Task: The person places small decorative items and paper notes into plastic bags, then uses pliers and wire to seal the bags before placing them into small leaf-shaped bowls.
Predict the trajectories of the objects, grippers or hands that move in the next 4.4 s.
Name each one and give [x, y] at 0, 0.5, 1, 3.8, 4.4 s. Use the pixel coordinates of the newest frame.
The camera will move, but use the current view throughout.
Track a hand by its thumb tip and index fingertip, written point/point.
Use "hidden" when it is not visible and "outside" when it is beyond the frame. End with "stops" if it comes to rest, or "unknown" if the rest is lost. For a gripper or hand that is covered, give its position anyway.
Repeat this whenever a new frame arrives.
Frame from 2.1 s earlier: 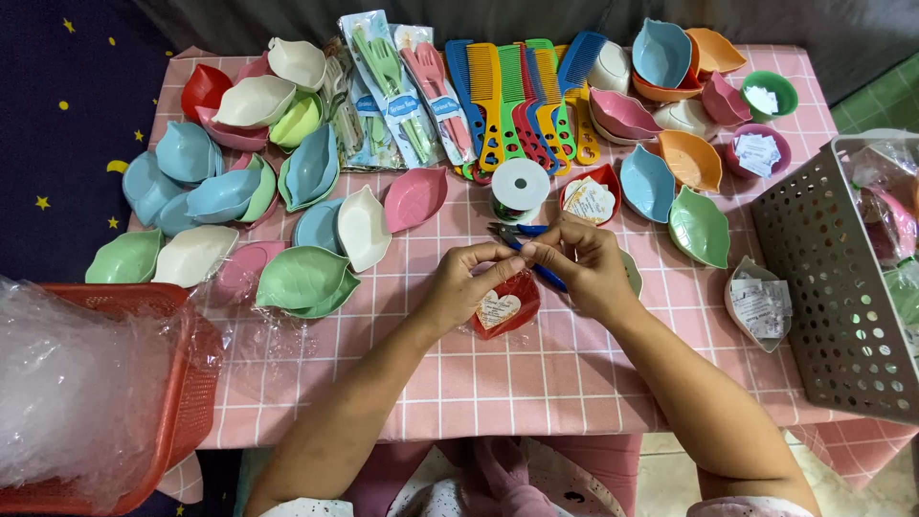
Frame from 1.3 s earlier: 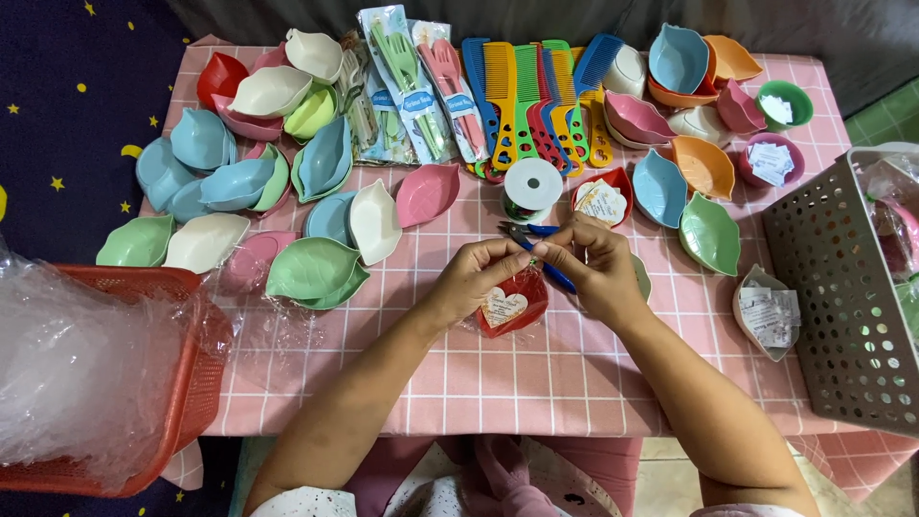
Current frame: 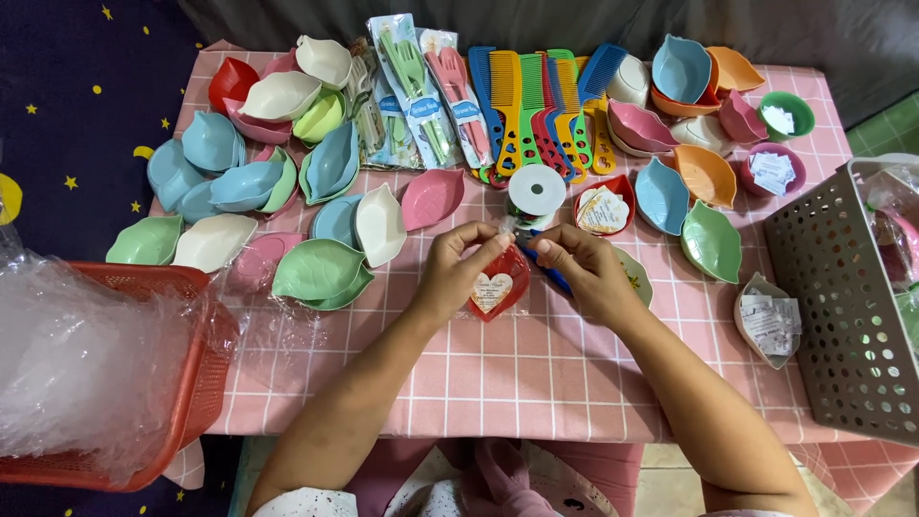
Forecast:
bagged red leaf bowl with heart note: [498, 284] [510, 311] [515, 319] outside outside
left hand: [512, 244]/[515, 249] [535, 272]/[538, 267] [546, 279]/[544, 273] [469, 216]/[484, 220] [449, 230]/[455, 207]
right hand: [535, 242]/[525, 250] [532, 256]/[529, 257] [533, 254]/[530, 259] outside [667, 193]/[657, 184]

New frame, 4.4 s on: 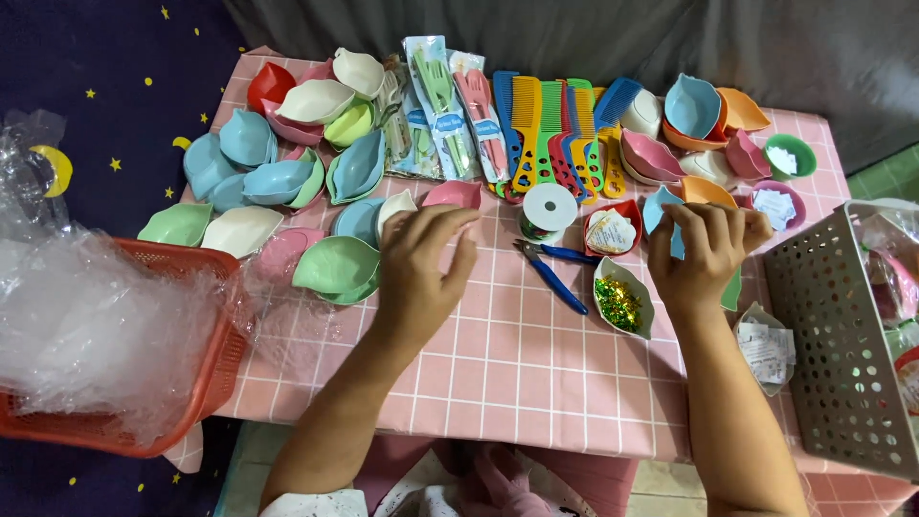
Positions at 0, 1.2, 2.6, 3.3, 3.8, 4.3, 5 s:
clear plastic bag: [292, 319] [457, 230] [543, 275] [523, 310] [534, 323] [536, 330] [528, 330]
left hand: [469, 235]/[476, 213] [415, 209]/[405, 197] [505, 238]/[507, 233] [527, 273]/[559, 257] [530, 284]/[536, 279] [526, 281]/[535, 273] [524, 272]/[527, 271]
right hand: [674, 217]/[665, 209] [671, 215]/[659, 213] [595, 244]/[611, 237] [559, 279]/[559, 274] stops

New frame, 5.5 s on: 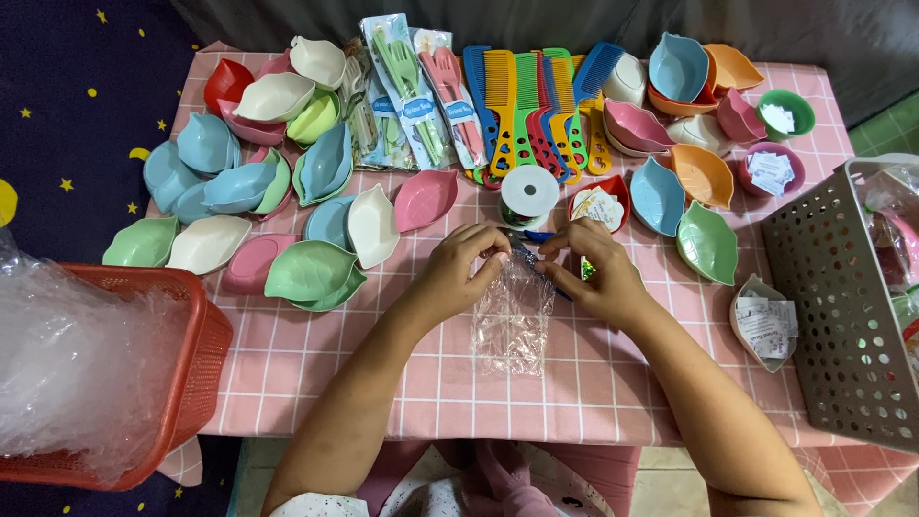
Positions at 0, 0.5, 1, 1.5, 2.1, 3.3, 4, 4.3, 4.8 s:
clear plastic bag: [511, 320] [508, 322] [499, 334] [492, 321] [490, 322] [493, 328] [490, 324] [496, 316] [500, 305]
white leaf-shaped bowl: [317, 60] [317, 60] [303, 57] [321, 54] [558, 176] [552, 242] [519, 298] [511, 301] [520, 288]
left hand: [503, 257]/[506, 256] [507, 265]/[513, 259] [493, 263]/[494, 258] [489, 259]/[493, 268] [496, 263]/[510, 265] [506, 267]/[511, 267] [514, 272]/[518, 268] [519, 266]/[526, 263] [509, 274]/[526, 272]
right hand: [540, 265]/[543, 256] [545, 127]/[544, 132] [352, 89]/[334, 97] [339, 60]/[324, 64] [598, 215]/[597, 206] [583, 228]/[588, 227] [551, 269]/[550, 267] [540, 273]/[541, 270] [551, 256]/[554, 251]

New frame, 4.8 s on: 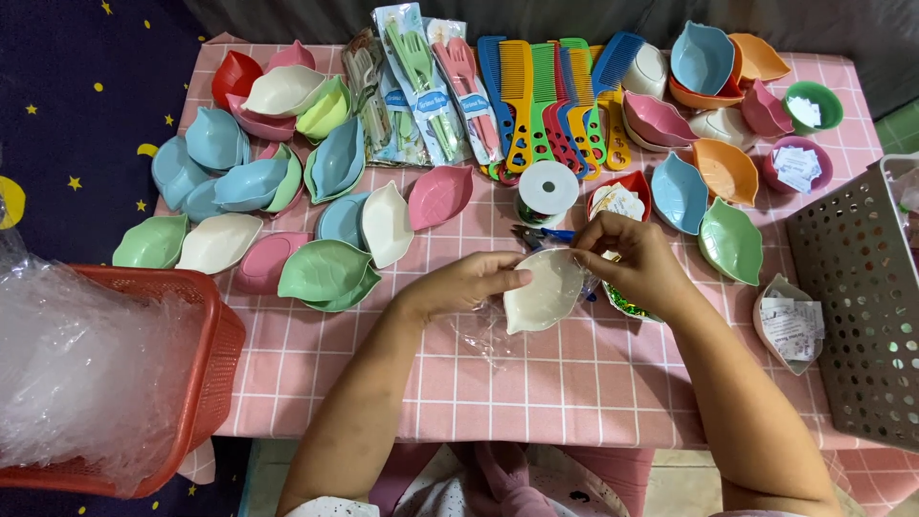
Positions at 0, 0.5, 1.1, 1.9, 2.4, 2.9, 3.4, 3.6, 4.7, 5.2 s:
clear plastic bag: [520, 307] [523, 308] [518, 295] [518, 296] [519, 297] [523, 303] [529, 304] [527, 297] [523, 288] [522, 289]
white leaf-shaped bowl: [543, 290] [534, 300] [528, 282] [530, 283] [530, 284] [536, 295] [539, 298] [535, 291] [520, 296] [521, 297]
heart-shaped paper note: hidden hidden [618, 209] [619, 210] [633, 201] [583, 243] [543, 287] [532, 286] [513, 306] [511, 311]
left hand: [530, 276]/[546, 273] [529, 268]/[542, 269] [519, 249]/[533, 252] [523, 250]/[537, 255] [521, 252]/[536, 254] [527, 262]/[543, 264] [530, 266]/[544, 269] [526, 258]/[541, 259] [527, 238]/[539, 240] [523, 244]/[529, 242]
right hand: [573, 257]/[576, 252] [566, 268]/[574, 271] [643, 201]/[646, 190] [631, 210]/[639, 192] [643, 188]/[648, 174] [588, 233]/[590, 218] [567, 257]/[563, 251] [578, 237]/[576, 248] [554, 276]/[554, 251] [562, 261]/[563, 260]

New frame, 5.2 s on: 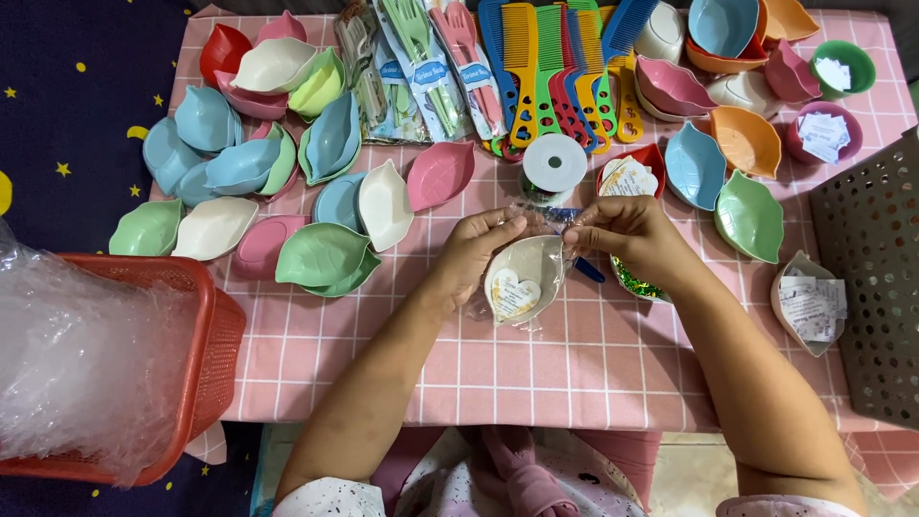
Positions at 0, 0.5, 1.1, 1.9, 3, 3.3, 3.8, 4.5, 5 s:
clear plastic bag: [526, 270] [523, 273] [530, 298] [534, 296] [526, 286] [524, 290] [528, 293] [530, 295] [526, 306]
white leaf-shaped bowl: [524, 279] [518, 284] [517, 312] [525, 309] [514, 299] [513, 302] [521, 301] [527, 302] [526, 311]
heart-shaped paper note: [514, 293] [505, 295] [497, 319] [505, 316] [495, 308] [496, 312] [507, 312] [513, 317] hidden
left hand: [526, 223]/[532, 220] [521, 218]/[544, 222] [537, 238]/[562, 212] [542, 267]/[554, 214] [542, 245]/[551, 248] [543, 246]/[554, 261] [547, 265]/[541, 281] [548, 257]/[534, 278] [560, 269]/[537, 279]
right hand: [567, 240]/[568, 239] [574, 242]/[567, 238] [552, 247]/[550, 246] [560, 231]/[563, 213] [570, 253]/[562, 233] [562, 263]/[555, 255] [556, 254]/[550, 245] [564, 249]/[561, 250] [550, 254]/[547, 248]

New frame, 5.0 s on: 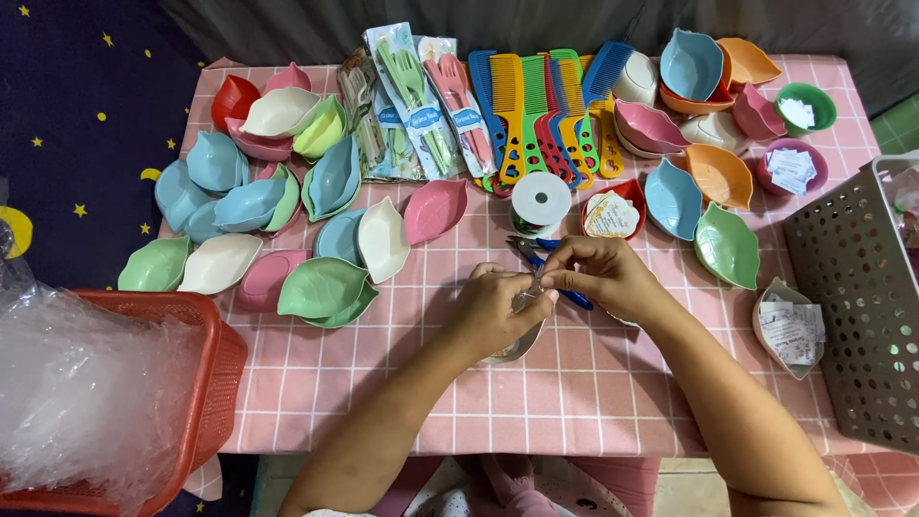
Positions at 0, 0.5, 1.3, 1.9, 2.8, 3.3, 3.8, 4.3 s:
clear plastic bag: [517, 336] [516, 351] [535, 335] [528, 330] [522, 324] [543, 323] [560, 334] [564, 351]
white leaf-shaped bowl: [517, 340] [522, 348] [535, 340] [528, 334] [522, 327] [543, 326] [560, 337] [564, 350]
heart-shaped paper note: hidden hidden [528, 350] [524, 344] [518, 337] [540, 340] [563, 347] [564, 356]
metallic twist tie: hidden hidden hidden hidden hidden [599, 267] [533, 296] [524, 299]
left hand: [548, 300]/[528, 310] [555, 303]/[538, 312] [539, 286]/[555, 271] [538, 278]/[550, 278] [532, 274]/[546, 262] [530, 278]/[541, 270] [540, 282]/[545, 272] [539, 287]/[547, 273]
right hand: [538, 286]/[535, 280] [538, 287]/[538, 272] [547, 283]/[544, 284] [622, 259]/[622, 260] [639, 284]/[644, 294] [608, 271]/[606, 271] [543, 299]/[538, 293] [527, 306]/[533, 304]

